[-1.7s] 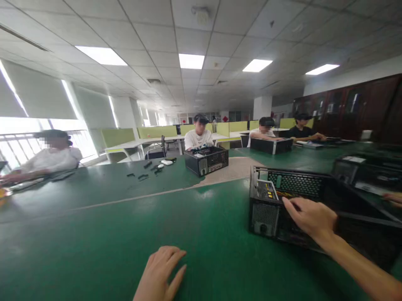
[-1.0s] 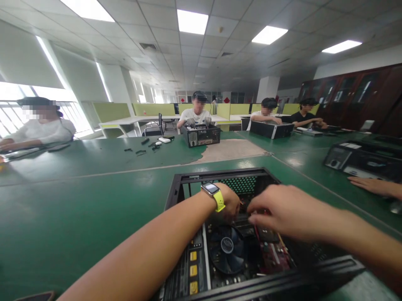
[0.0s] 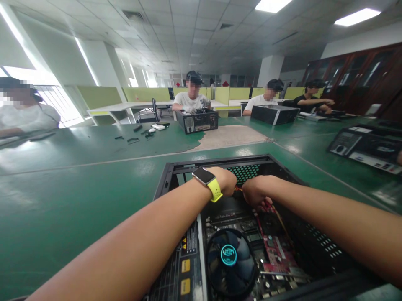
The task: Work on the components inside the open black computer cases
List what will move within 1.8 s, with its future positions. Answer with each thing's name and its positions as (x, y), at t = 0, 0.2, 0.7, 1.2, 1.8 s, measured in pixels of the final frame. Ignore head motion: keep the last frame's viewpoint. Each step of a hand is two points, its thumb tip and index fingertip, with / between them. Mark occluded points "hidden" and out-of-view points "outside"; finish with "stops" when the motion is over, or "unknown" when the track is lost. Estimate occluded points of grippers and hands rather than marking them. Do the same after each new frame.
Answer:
left hand: (230, 193)/(226, 192) (232, 199)/(228, 193) (262, 228)/(244, 219) (254, 220)/(244, 212) (268, 170)/(267, 165)
right hand: (251, 213)/(252, 210) (257, 166)/(256, 170) unknown

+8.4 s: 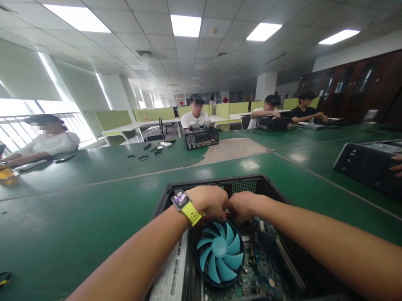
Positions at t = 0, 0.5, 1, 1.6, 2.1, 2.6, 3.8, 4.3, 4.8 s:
black computer case with teal fan: (229, 247) (229, 247) (229, 247) (229, 247) (229, 247) (229, 247) hidden (207, 185) (217, 130)
black computer case with silver interior: (372, 169) (372, 169) (372, 169) (372, 169) (372, 169) (372, 169) (372, 169) (372, 169) (312, 188)
left hand: (224, 216)/(222, 213) (218, 227)/(220, 233) (216, 226)/(222, 219) (219, 227)/(223, 218) stops
right hand: (239, 227)/(234, 217) (234, 210)/(231, 205) (243, 219)/(238, 211) (245, 219)/(239, 211) stops

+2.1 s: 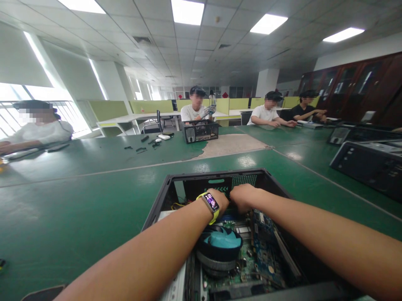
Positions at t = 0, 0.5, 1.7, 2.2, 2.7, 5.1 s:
black computer case with teal fan: (227, 241) (227, 241) hidden (206, 178) (217, 124) (217, 124)
black computer case with silver interior: (369, 167) (369, 167) (369, 167) (369, 167) (309, 184) (247, 214)

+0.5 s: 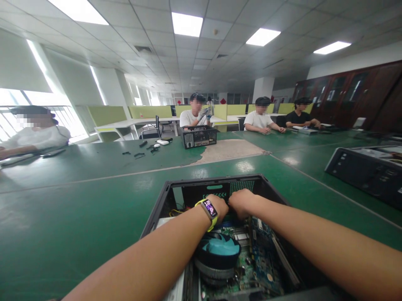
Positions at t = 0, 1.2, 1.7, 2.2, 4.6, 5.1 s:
black computer case with teal fan: (226, 244) hidden (205, 184) (216, 130) stops
black computer case with silver interior: (367, 173) (367, 173) (367, 173) (306, 189) (245, 220) (231, 227)

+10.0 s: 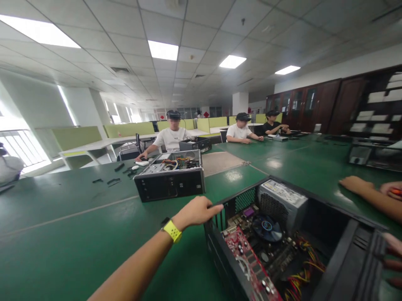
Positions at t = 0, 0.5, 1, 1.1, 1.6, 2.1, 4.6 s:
black computer case with red card and white-labelled power supply: (292, 247) (250, 245) (210, 265) (214, 262) (214, 262) (214, 262) (203, 258)

